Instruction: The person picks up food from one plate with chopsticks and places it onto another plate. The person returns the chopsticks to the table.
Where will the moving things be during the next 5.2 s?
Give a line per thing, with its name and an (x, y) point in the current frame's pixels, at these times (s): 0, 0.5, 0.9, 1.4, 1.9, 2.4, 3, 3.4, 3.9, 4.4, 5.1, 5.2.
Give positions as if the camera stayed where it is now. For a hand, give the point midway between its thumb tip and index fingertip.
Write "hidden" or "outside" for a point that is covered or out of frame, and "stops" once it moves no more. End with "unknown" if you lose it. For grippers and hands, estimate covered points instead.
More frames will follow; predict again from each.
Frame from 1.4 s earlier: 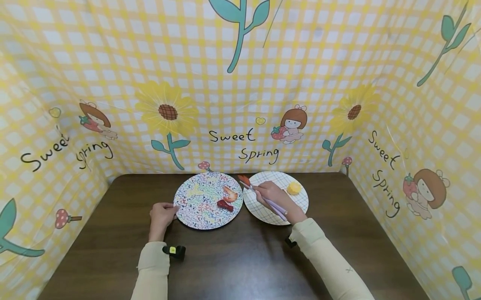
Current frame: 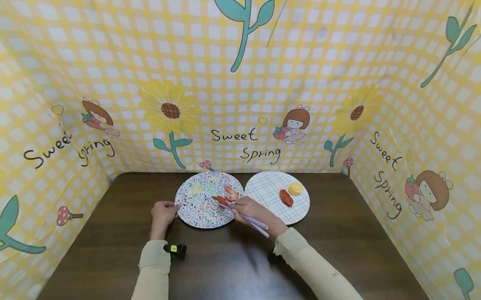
pair of lilac chopsticks: (244, 217) (236, 218) (234, 218) (233, 218) (235, 221) (235, 219) (257, 208) (276, 202) (299, 204) (313, 201) (309, 201) (307, 201)
red-brown chicken drumstick: (222, 200) (217, 203) (214, 205) (212, 206) (210, 211) (214, 209) stops
right hand: (224, 208) (218, 211) (216, 211) (214, 214) (213, 217) (216, 216) (232, 204) (255, 199) (278, 200) (291, 195) (290, 197) (288, 197)

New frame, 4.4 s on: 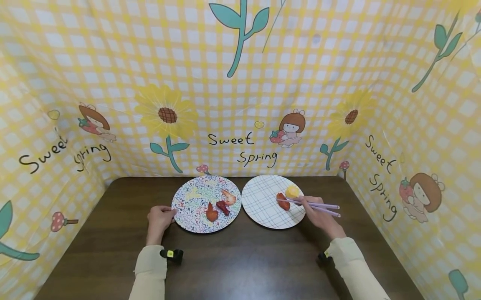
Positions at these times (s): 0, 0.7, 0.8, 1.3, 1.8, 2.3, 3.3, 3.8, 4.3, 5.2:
pair of lilac chopsticks: (310, 204) (306, 204) (304, 205) (301, 205) (300, 206) (298, 208) (310, 201) (298, 207) (293, 212) (293, 210)
right hand: (288, 199) (287, 201) (285, 201) (284, 206) (283, 206) (280, 205) (288, 201) (279, 205) (277, 209) (278, 210)

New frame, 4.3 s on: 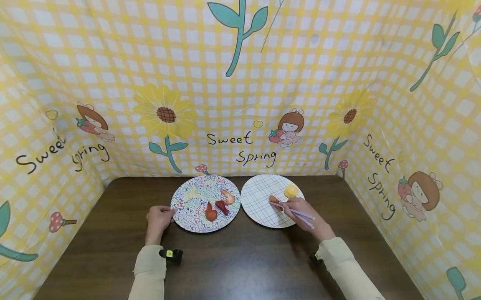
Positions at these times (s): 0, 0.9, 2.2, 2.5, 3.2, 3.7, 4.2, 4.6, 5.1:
pair of lilac chopsticks: (292, 211) (293, 209) (287, 210) (284, 208) (276, 206) (268, 204) (260, 203) (251, 204) (237, 206)
orange-brown chicken wing: (276, 203) (277, 203) (269, 195) (266, 193) (256, 191) (249, 190) (239, 189) (231, 191) (218, 196)
right hand: (276, 208) (278, 209) (268, 202) (267, 201) (258, 199) (249, 197) (241, 198) (233, 199) (220, 202)

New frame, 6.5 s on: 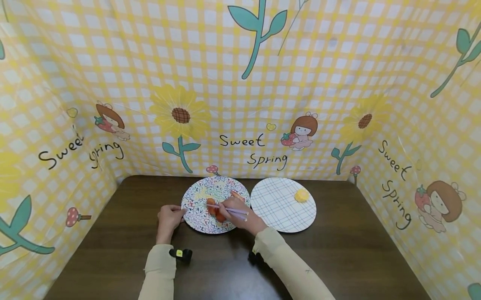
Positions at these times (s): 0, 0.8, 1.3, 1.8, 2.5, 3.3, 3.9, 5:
pair of lilac chopsticks: (228, 210) (241, 209) (267, 203) (299, 204) (319, 206) (319, 207) (312, 208) (312, 207)
right hand: (215, 209) (224, 208) (248, 201) (279, 196) (300, 199) (302, 204) stops

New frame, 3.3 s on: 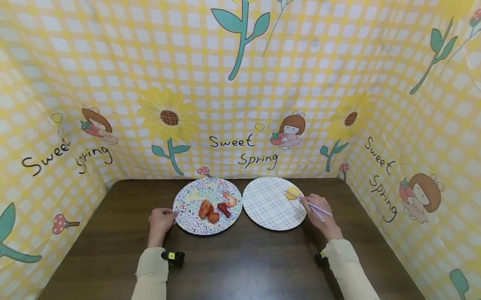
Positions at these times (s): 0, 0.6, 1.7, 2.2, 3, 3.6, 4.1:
pair of lilac chopsticks: (309, 204) (303, 205) (302, 204) (298, 204) (287, 202) (272, 200) (263, 198)
round yellow food piece: (292, 193) (292, 193) (291, 193) (285, 188) (271, 183) (256, 183) (244, 182)
right hand: (293, 201) (291, 203) (290, 203) (286, 200) (273, 195) (258, 194) (248, 193)

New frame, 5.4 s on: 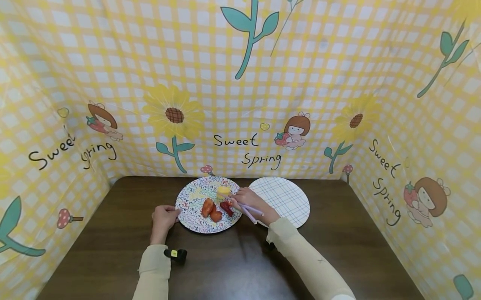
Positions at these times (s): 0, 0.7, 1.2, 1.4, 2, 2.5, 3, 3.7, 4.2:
pair of lilac chopsticks: (240, 206) (234, 207) (233, 205) (234, 205) (259, 196) (286, 183) (319, 185) (319, 204) (318, 205)
right hand: (225, 201) (220, 203) (218, 203) (219, 202) (238, 188) (271, 181) (311, 193) (311, 212) (309, 212)

